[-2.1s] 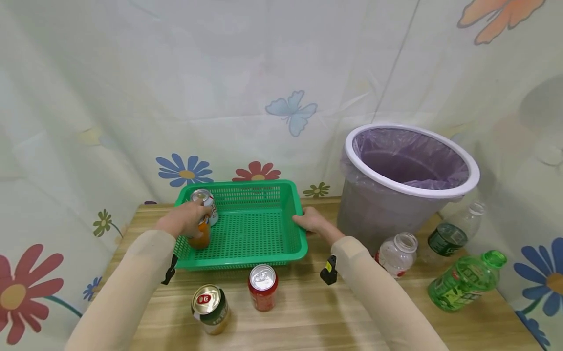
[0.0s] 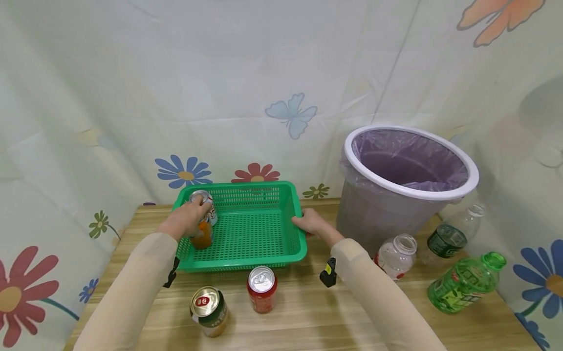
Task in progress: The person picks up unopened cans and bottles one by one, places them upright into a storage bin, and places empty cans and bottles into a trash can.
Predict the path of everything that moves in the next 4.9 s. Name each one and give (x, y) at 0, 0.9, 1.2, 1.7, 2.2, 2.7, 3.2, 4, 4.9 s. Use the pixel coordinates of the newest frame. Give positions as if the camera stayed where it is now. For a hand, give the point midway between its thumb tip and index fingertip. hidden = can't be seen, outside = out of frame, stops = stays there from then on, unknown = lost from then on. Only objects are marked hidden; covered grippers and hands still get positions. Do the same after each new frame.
left hand: (215, 219) (215, 220) (215, 219) (214, 219) (212, 217) (204, 226) (203, 235) (216, 259) (236, 294)

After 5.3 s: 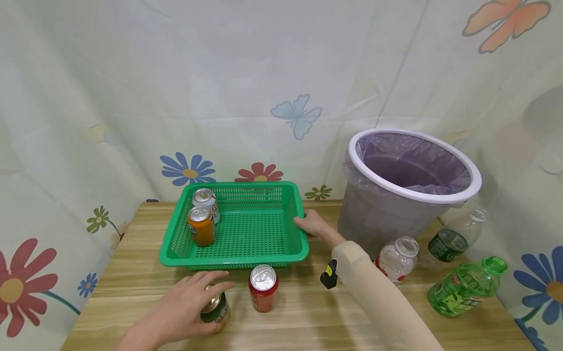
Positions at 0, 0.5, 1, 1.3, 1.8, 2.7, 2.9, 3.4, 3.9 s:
left hand: (236, 300) (233, 302) (231, 306) (230, 307) (230, 307) (230, 310) (229, 310) (223, 308) (218, 303)

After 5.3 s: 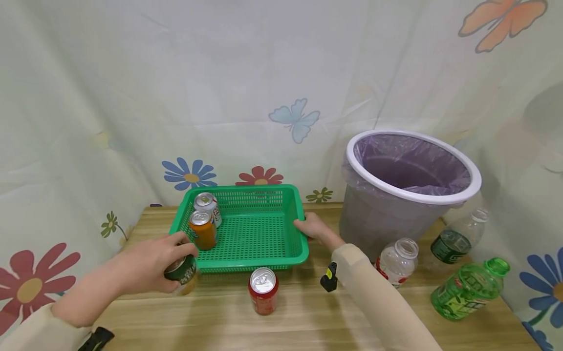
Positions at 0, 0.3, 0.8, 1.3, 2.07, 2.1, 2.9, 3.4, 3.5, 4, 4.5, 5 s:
green and gold can: (182, 273) (180, 260) (179, 245) (183, 239) (189, 239) (188, 239) (196, 239) (198, 241) stops
left hand: (196, 268) (194, 258) (191, 241) (195, 236) (201, 232) (202, 232) (208, 233) (210, 236) (211, 238) (212, 244) stops

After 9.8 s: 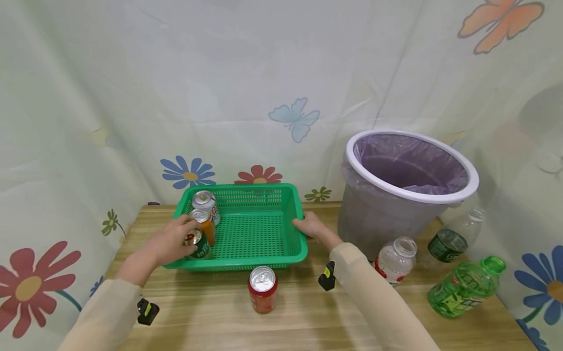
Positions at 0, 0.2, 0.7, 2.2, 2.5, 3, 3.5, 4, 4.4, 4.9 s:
left hand: (207, 235) (210, 237) (229, 245) (275, 285) (278, 287) (276, 289) stops

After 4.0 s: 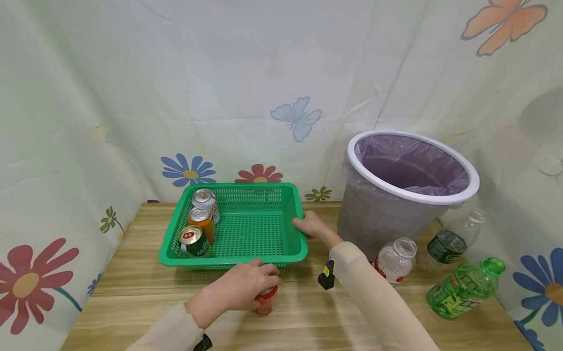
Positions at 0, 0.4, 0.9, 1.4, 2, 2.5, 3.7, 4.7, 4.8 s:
red soda can: (265, 292) (265, 294) (266, 295) (264, 296) (259, 296) (253, 291) (239, 266) (228, 227) (228, 225)
left hand: (276, 291) (277, 292) (277, 293) (276, 295) (274, 297) (262, 293) (252, 264) (238, 223) (239, 221)

